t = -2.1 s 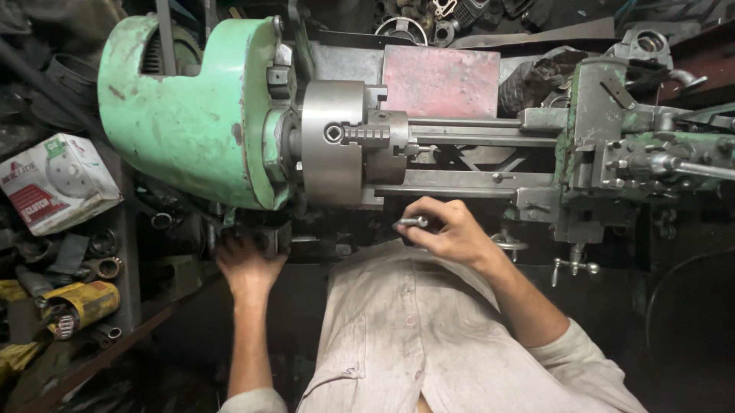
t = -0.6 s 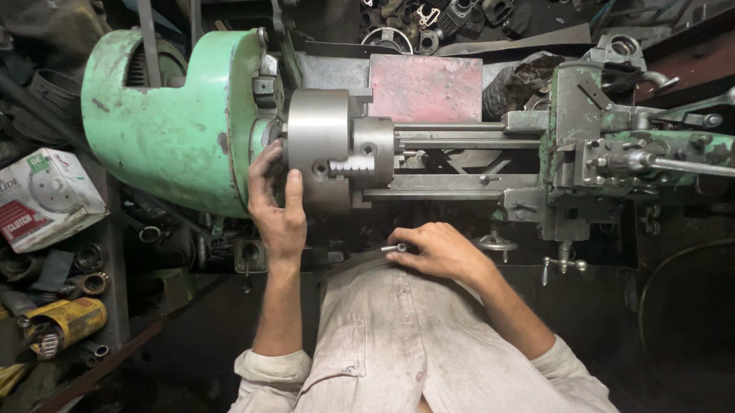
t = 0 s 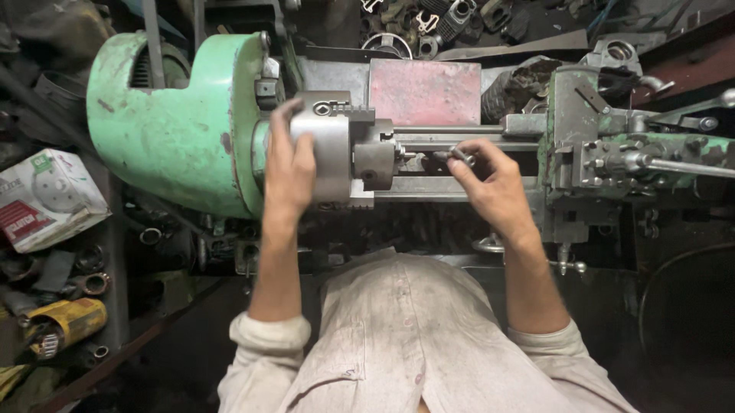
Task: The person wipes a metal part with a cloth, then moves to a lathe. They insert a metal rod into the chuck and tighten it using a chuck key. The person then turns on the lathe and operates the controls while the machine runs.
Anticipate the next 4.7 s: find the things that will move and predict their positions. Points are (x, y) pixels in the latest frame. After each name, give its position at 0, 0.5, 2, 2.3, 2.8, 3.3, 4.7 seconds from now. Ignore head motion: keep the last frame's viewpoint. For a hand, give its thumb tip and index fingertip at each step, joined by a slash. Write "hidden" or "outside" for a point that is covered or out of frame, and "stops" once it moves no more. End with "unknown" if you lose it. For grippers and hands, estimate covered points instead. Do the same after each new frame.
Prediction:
T-handle chuck key: (457, 156) (475, 160) (471, 140) (454, 209) (432, 235) (448, 169) (458, 152)
left hand: (304, 129)/(295, 100) (325, 149)/(269, 125) (281, 251)/(230, 237) (276, 240)/(248, 231) (298, 210)/(293, 209) (312, 215)/(296, 208) (294, 221)/(288, 217)
right hand: (450, 165)/(453, 156) (469, 165)/(471, 158) (466, 143)/(467, 141) (466, 191)/(458, 198) (440, 224)/(438, 231) (447, 176)/(448, 175) (454, 161)/(458, 151)

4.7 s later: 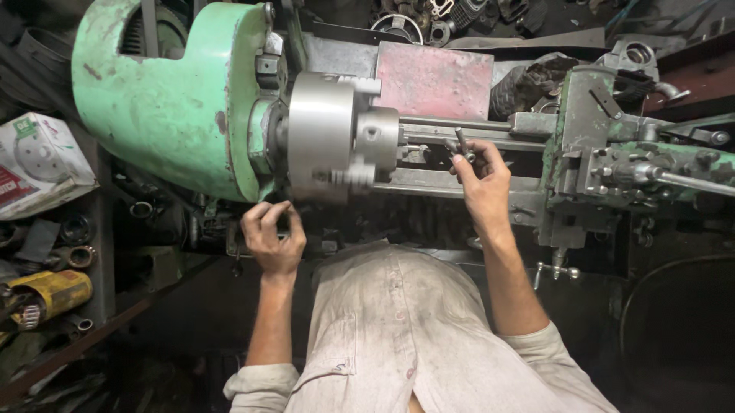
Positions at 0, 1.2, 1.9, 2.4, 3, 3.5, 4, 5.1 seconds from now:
T-handle chuck key: (462, 149) (478, 112) (465, 139) (460, 144) (463, 145) (503, 147) (497, 150) (482, 158)
metal switch lever with knob: (238, 264) (238, 264) (240, 248) (238, 241) (238, 263) (242, 239) (244, 239) (236, 267)
left hand: (287, 206)/(281, 202) (295, 216)/(290, 207) (271, 234)/(220, 225) (272, 218)/(223, 212) (307, 207)/(291, 192) (272, 217)/(218, 209) (268, 226)/(245, 213) (247, 163)/(268, 150)
right hand: (456, 158)/(461, 148) (464, 122)/(472, 110) (457, 147)/(464, 134) (452, 154)/(459, 140) (455, 153)/(463, 140) (491, 151)/(500, 148) (486, 154)/(495, 150) (472, 164)/(478, 160)

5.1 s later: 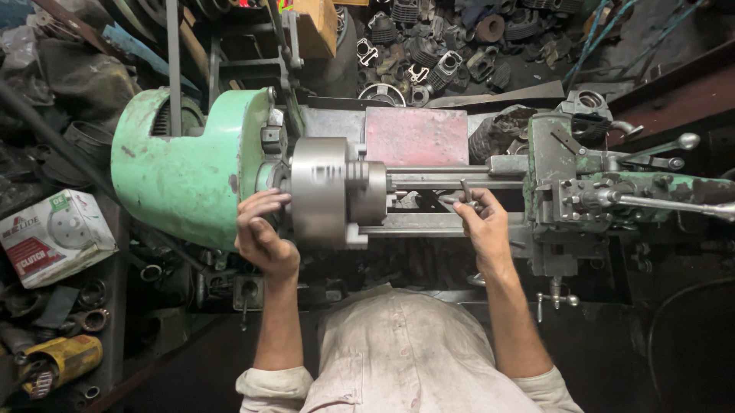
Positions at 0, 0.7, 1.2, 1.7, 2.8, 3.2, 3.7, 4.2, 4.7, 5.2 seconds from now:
T-handle chuck key: (464, 198) (463, 200) (472, 204) (467, 186) (424, 186) (409, 196) (432, 186) (435, 187) (431, 193) (436, 197)
metal switch lever with knob: (243, 318) (243, 318) (243, 318) (243, 318) (247, 300) (248, 296) (253, 294) (250, 296) (250, 295) (243, 317)
left hand: (256, 217)/(273, 205) (301, 179)/(286, 153) (309, 150)/(281, 131) (325, 236)/(310, 225) (281, 281)/(246, 275) (280, 275)/(229, 273) (272, 272)/(225, 268) (279, 276)/(234, 277) (277, 280)/(230, 275) (288, 250)/(285, 219)
right hand: (456, 204)/(461, 200) (455, 206)/(460, 200) (461, 209)/(466, 203) (457, 193)/(463, 187) (425, 196)/(428, 185) (414, 206)/(416, 192) (429, 195)/(432, 181) (431, 197)/(435, 184) (427, 203)/(430, 191) (431, 206)/(434, 193)

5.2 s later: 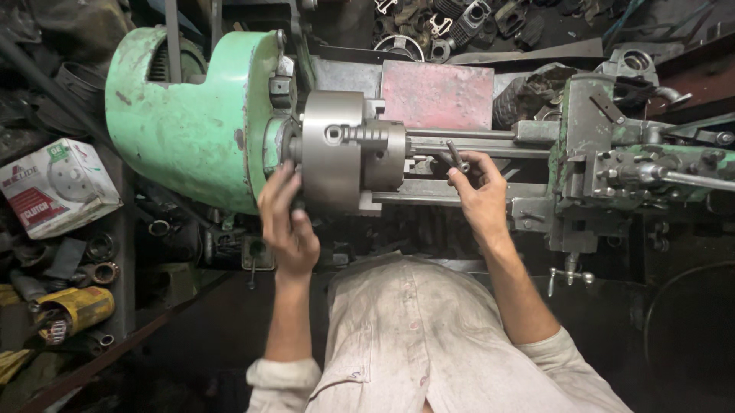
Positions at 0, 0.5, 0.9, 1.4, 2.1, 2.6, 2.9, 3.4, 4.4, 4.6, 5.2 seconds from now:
T-handle chuck key: (457, 162) (463, 164) (459, 146) (448, 149) (468, 142) (449, 168) (424, 157) (427, 120) (378, 138) (369, 139) (359, 183)
round steel lathe chuck: (343, 153) (344, 151) (345, 151) (344, 151) (344, 151) (343, 152) (347, 150) (344, 148) (338, 136) stops
metal switch lever with knob: (253, 276) (253, 276) (253, 276) (252, 261) (250, 275) stops
left hand: (299, 211)/(296, 179) (325, 177)/(297, 170) (321, 217)/(306, 215) (283, 247)/(229, 237) (308, 232)/(301, 230) (338, 182)/(328, 162) (331, 118)/(319, 95) (340, 168)/(313, 161) (359, 156)/(353, 144) (354, 156)/(347, 146) (373, 166)/(367, 165)
right hand: (450, 171)/(455, 157) (456, 173)/(461, 159) (456, 157)/(461, 142) (444, 160)/(448, 145) (462, 155)/(470, 141) (448, 178)/(456, 168) (427, 166)/(432, 152) (425, 131)/(430, 117) (369, 157)/(367, 137) (368, 159)/(365, 143) (375, 202)/(367, 184)

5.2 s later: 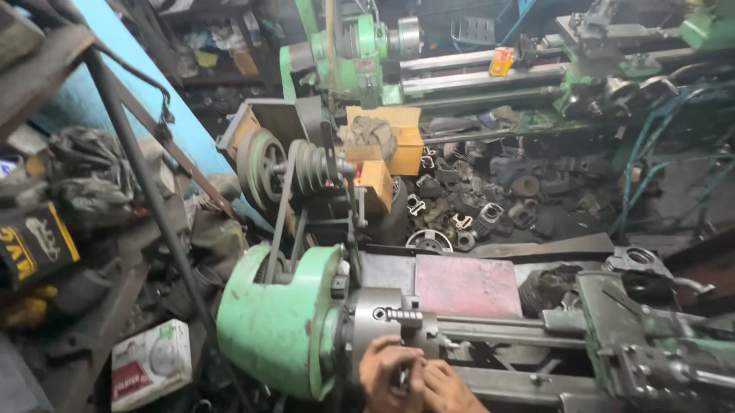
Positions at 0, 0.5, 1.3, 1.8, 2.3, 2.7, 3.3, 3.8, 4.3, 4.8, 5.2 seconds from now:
T-handle chuck key: (403, 374) (409, 384) (418, 401) outside hidden hidden hidden hidden outside stops
round steel lathe chuck: (384, 330) (378, 316) (391, 340) (392, 349) stops
left hand: (416, 359)/(411, 358) (406, 326)/(403, 329) (415, 359)/(412, 374) outside outside outside outside outside outside outside outside

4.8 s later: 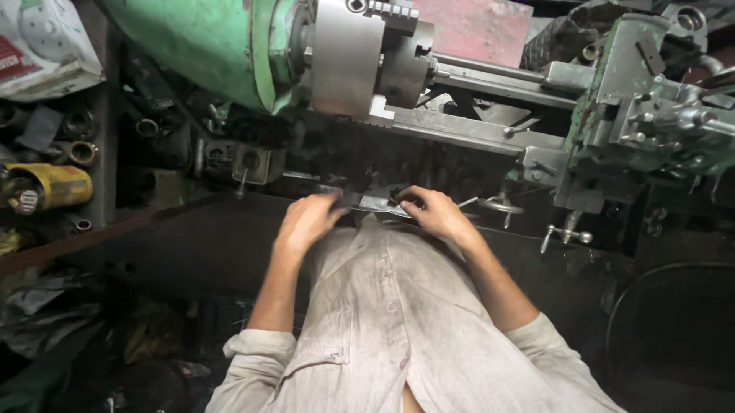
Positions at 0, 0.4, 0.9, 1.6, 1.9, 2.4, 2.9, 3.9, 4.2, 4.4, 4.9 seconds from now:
metal switch lever with knob: (242, 185) (242, 185) (242, 185) (242, 185) (242, 185) (242, 185) (243, 176) (262, 179) stops
grey emery cloth strip: hidden hidden hidden hidden hidden (314, 148) (377, 163) (406, 194) (396, 192) (385, 191) hidden
left hand: (345, 212)/(339, 200) (315, 222)/(326, 206) (297, 236)/(306, 221) (287, 241)/(294, 226) (293, 241)/(301, 225) (302, 199)/(301, 183) (273, 158)/(227, 136) (395, 191)/(407, 196) (392, 190)/(392, 185) (388, 197)/(384, 196) (323, 175)/(318, 176)
right hand: (402, 203)/(400, 194) (367, 167)/(379, 157) (304, 170)/(317, 159) (290, 150)/(271, 137) (279, 136)/(265, 121) (317, 157)/(320, 146) (383, 182)/(383, 171) (423, 199)/(412, 186) (408, 191)/(392, 186) (392, 190)/(384, 188) (420, 154)/(413, 153)

